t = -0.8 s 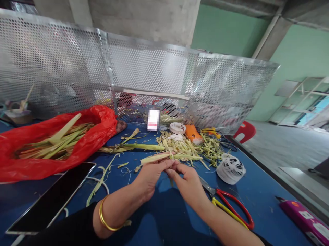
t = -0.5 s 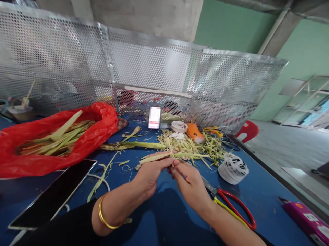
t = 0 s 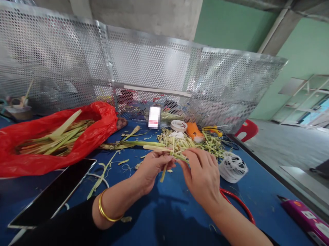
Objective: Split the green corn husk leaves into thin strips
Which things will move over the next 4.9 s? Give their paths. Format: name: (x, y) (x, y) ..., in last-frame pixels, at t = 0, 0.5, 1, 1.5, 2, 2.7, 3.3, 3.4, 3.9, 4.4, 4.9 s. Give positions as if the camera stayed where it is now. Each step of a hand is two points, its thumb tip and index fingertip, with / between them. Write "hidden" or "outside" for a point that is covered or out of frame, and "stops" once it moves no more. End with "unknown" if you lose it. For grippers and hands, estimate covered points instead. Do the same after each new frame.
pale green corn husk leaf strips: (171, 154) (171, 158) (175, 159) (175, 168) (175, 161) (173, 159) (174, 166) (175, 165) (175, 169) (172, 158) (173, 158)
left hand: (175, 157)/(174, 154) (174, 160)/(174, 161) (178, 159)/(177, 161) (181, 169)/(180, 175) (180, 161)/(180, 164) (174, 160)/(176, 159) (176, 163)/(180, 166) (177, 166)/(180, 167) (176, 170)/(180, 171) (173, 163)/(176, 154) (177, 162)/(178, 156)
right hand: (180, 161)/(181, 158) (176, 166)/(175, 173) (183, 152)/(183, 161) (181, 156)/(180, 162) (179, 156)/(173, 154) (179, 160)/(176, 165) (180, 159)/(174, 157) (179, 159)/(175, 160) (180, 159)/(176, 163) (182, 154)/(182, 157) (166, 169)/(163, 169)

